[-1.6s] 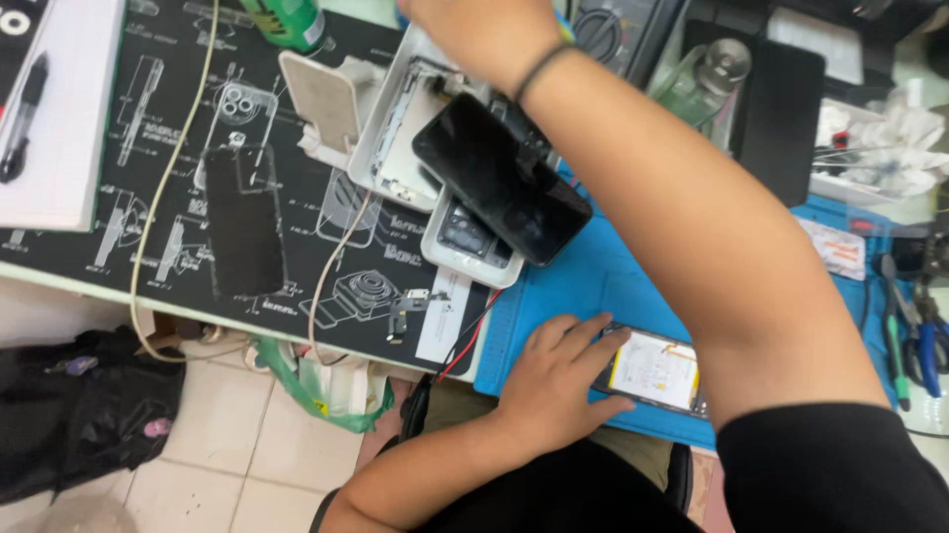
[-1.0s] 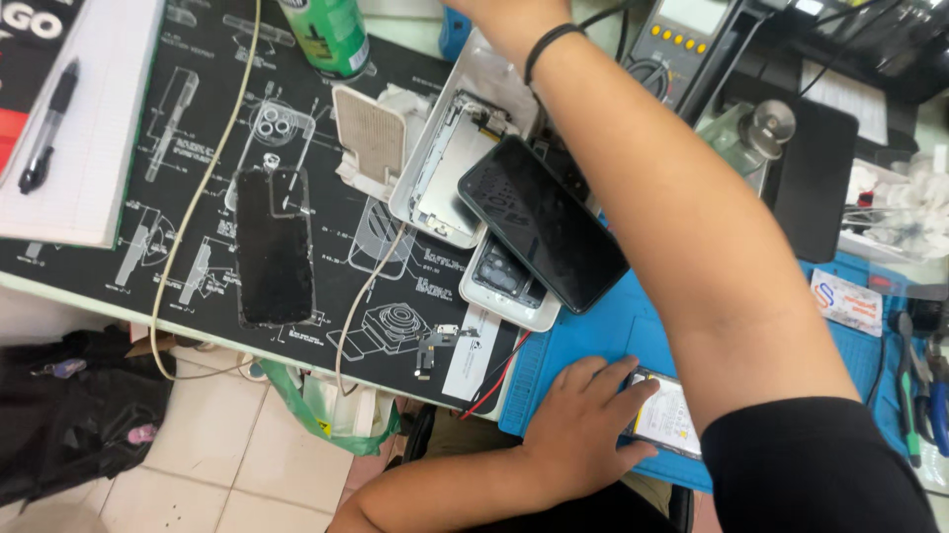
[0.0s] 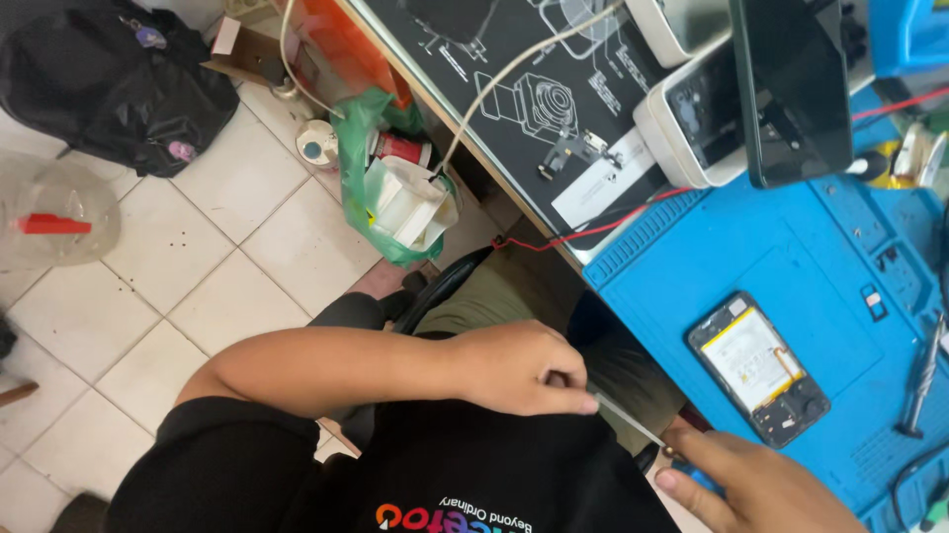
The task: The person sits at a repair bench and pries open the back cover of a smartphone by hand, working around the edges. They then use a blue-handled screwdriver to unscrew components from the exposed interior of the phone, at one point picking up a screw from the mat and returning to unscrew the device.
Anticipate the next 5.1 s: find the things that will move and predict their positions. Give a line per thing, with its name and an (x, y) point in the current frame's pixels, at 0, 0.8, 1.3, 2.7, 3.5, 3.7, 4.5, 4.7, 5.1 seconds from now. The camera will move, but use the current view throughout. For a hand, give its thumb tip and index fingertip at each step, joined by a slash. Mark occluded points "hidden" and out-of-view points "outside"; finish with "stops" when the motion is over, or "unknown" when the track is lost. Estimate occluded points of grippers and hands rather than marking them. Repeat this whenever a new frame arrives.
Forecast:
blue-handled electric screwdriver tool: (694, 474) (612, 511) (609, 492) (712, 472) (764, 84) (771, 136) (813, 141) (830, 159) (849, 164)
left hand: (596, 412)/(577, 402) (529, 462)/(518, 451) (544, 441)/(531, 431) (475, 326)/(482, 305) (562, 432)/(589, 392) (570, 385)/(547, 360) (574, 318)/(552, 318) (570, 317)/(547, 320) (569, 314)/(557, 313)
right hand: (666, 480)/(662, 439) (598, 521)/(611, 520) (590, 492)/(596, 493) (668, 455)/(681, 426) (669, 106)/(768, 45) (685, 99)/(777, 55) (806, 8)/(785, 64) (794, 57)/(786, 73) (766, 170)/(814, 108)

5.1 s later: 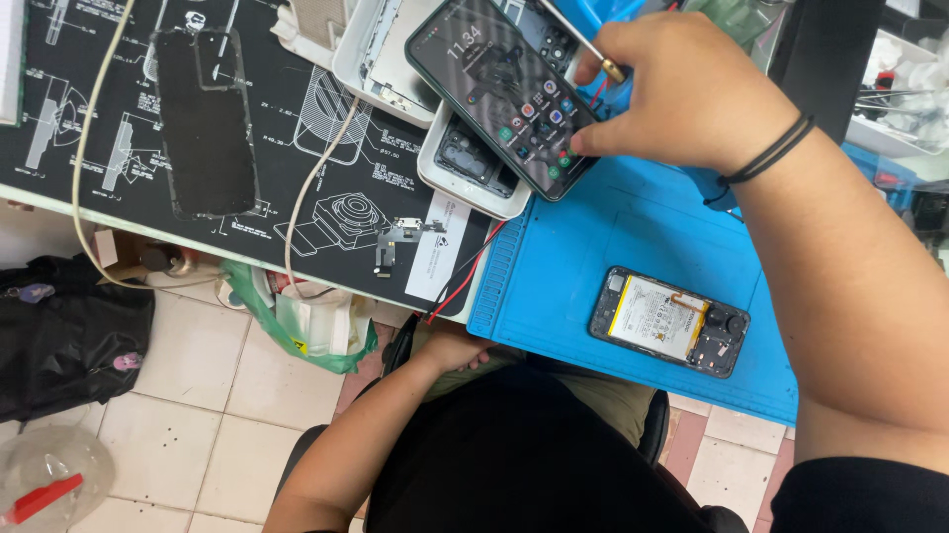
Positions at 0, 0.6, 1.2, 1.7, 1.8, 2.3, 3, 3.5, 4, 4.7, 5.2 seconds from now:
blue-handled electric screwdriver tool: (641, 107) (827, 240) (733, 217) (729, 236) (757, 246) (679, 475) (623, 500) (691, 436) (690, 403) (641, 452) (648, 436)
opened smartphone with exposed white battery: (669, 323) (669, 323) (669, 323) (669, 323) (669, 323) (669, 323) (669, 323) (669, 323) (669, 323) (653, 322) (635, 301)
left hand: (520, 327)/(514, 328) (519, 328)/(509, 335) (518, 325)/(509, 332) (521, 324)/(511, 328) (523, 330)/(511, 334) (610, 475)/(617, 424) (606, 464)/(618, 446) (576, 396)/(586, 288) (583, 350)/(599, 236) (562, 359)/(589, 286) (544, 348)/(544, 295)
right hand: (581, 145)/(586, 74) (770, 220)/(792, 198) (678, 224)/(670, 176) (681, 244)/(672, 192) (711, 256)/(708, 206) (653, 477)/(645, 450) (670, 516)/(591, 466) (693, 478)/(688, 413) (688, 433)/(702, 383) (652, 472)/(628, 438) (662, 450)/(633, 424)

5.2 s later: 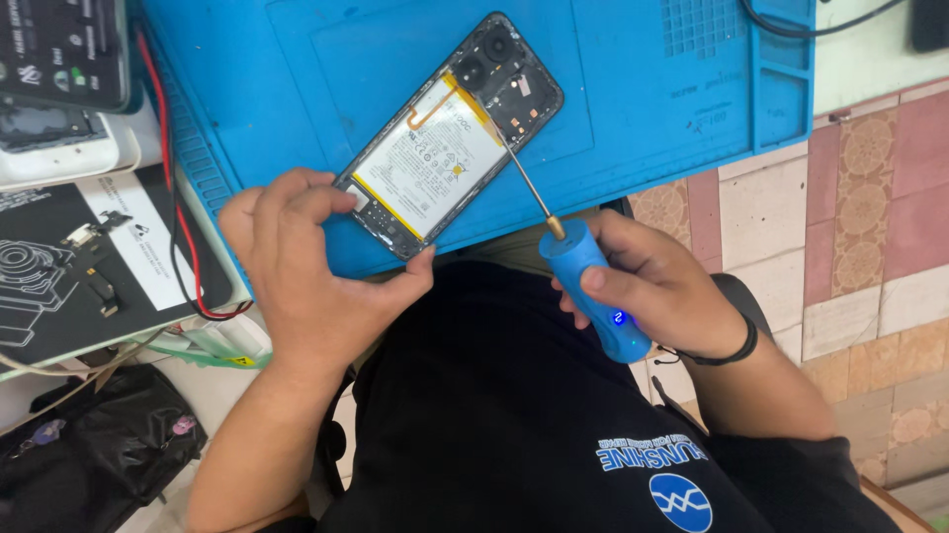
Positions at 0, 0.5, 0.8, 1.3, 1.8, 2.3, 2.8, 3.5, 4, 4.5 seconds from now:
blue-handled electric screwdriver tool: (578, 264) (585, 277) (572, 284) (558, 301) (564, 299) (561, 296) (556, 297) (538, 301) stops
opened smartphone with exposed white battery: (448, 136) (445, 109) (446, 110) (453, 111) stops
left hand: (412, 245)/(343, 200) (430, 239)/(336, 165) (429, 243)/(327, 154) (431, 246)/(360, 170) (432, 246)/(375, 189) (431, 246)/(375, 190) (430, 247)/(374, 192) (423, 245)/(357, 180) (420, 243)/(361, 185) (420, 244)/(365, 192)
right hand: (592, 275)/(563, 257) (585, 308)/(577, 273) (572, 312)/(580, 281) (558, 329)/(563, 293) (566, 326)/(567, 292) (560, 324)/(567, 296) (556, 326)/(571, 301) (537, 331)/(555, 309) stops

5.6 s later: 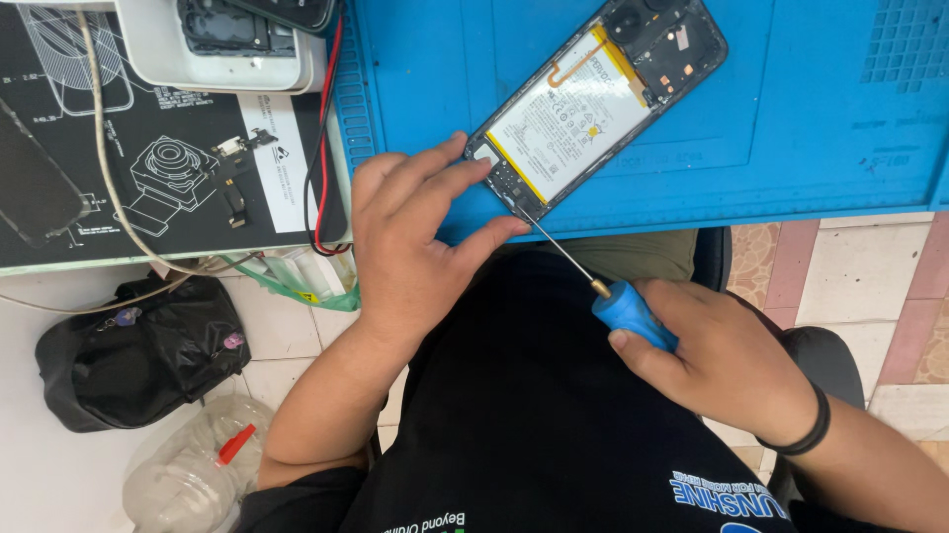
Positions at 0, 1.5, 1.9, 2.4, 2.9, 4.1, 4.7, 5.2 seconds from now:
blue-handled electric screwdriver tool: (624, 311) (620, 305) (611, 300) (610, 299) (611, 295) (577, 292) stops
left hand: (517, 226)/(480, 161) (520, 227)/(475, 153) (523, 226)/(473, 149) (521, 225)/(471, 152) (523, 226)/(474, 153) (489, 204)/(469, 148) stops
right hand: (617, 340)/(642, 319) (612, 334)/(631, 305) (603, 330)/(627, 306) (601, 328)/(626, 309) (600, 326)/(622, 300) (564, 316)/(588, 287) (558, 319)/(587, 300) (559, 319)/(589, 303)

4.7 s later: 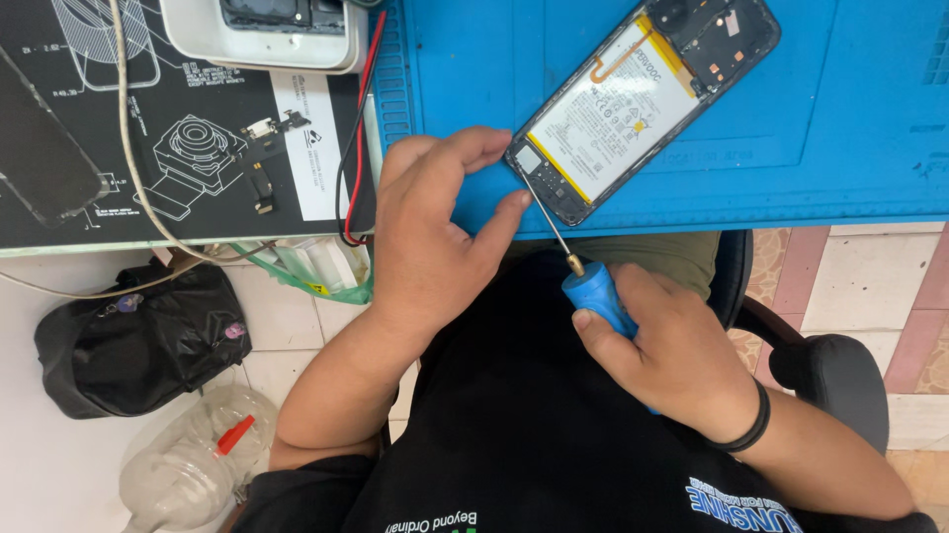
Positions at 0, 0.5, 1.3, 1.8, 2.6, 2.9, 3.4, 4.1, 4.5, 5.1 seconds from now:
blue-handled electric screwdriver tool: (595, 293) (596, 295) (582, 294) (575, 293) (566, 291) (566, 290) (564, 291) (589, 287) (585, 289) (596, 299)
left hand: (520, 197)/(500, 134) (521, 198)/(500, 134) (521, 198)/(486, 110) (520, 199)/(487, 133) (516, 203)/(484, 175) (511, 191)/(481, 171) (504, 182)/(474, 166) (518, 192)/(473, 146) (525, 203)/(450, 126) (517, 216)/(458, 77)
right hand: (582, 319)/(611, 301) (583, 319)/(613, 304) (568, 316)/(604, 314) (563, 315)/(593, 313) (558, 309)/(572, 311) (560, 309)/(564, 300) (556, 308)/(561, 301) (580, 304)/(586, 299) (576, 312)/(587, 292) (591, 326)/(608, 319)

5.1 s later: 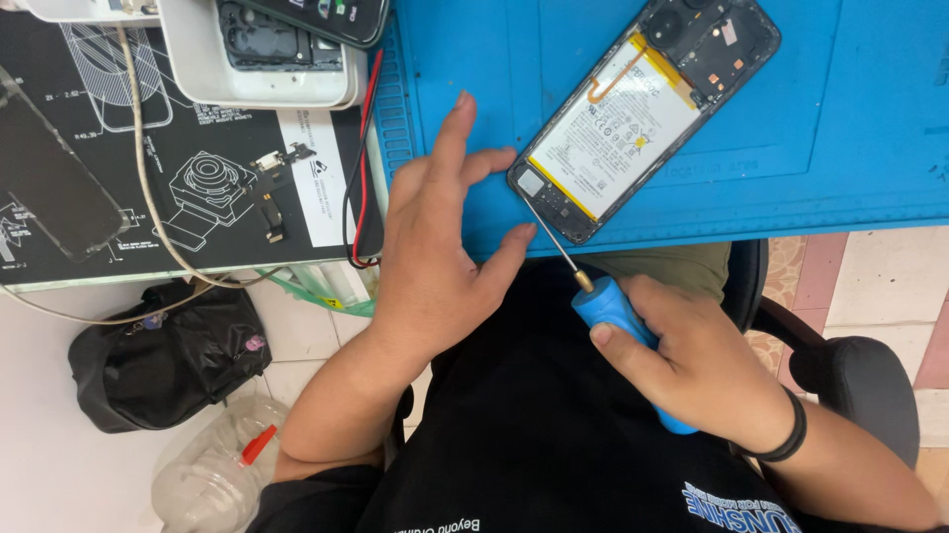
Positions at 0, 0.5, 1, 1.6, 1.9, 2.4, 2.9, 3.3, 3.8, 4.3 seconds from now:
blue-handled electric screwdriver tool: (607, 308) (608, 312) (668, 341) (645, 385) (640, 384) (645, 370) (635, 373) (640, 375) (635, 352) (638, 352)
left hand: (523, 231)/(458, 101) (534, 230)/(467, 97) (537, 315)/(539, 256) (551, 399)/(540, 393) (543, 418)/(537, 413) (537, 391)/(528, 390) (536, 397)/(528, 394) (531, 402)/(531, 400) (535, 376)/(534, 365) (547, 376)/(533, 368)
right hand: (603, 336)/(620, 328) (596, 336)/(624, 330) (657, 379)/(630, 300) (622, 399)/(619, 380) (627, 408)/(618, 379) (631, 387)/(628, 367) (614, 394)/(610, 375) (622, 398)/(613, 377) (620, 366)/(616, 348) (618, 366)/(616, 352)

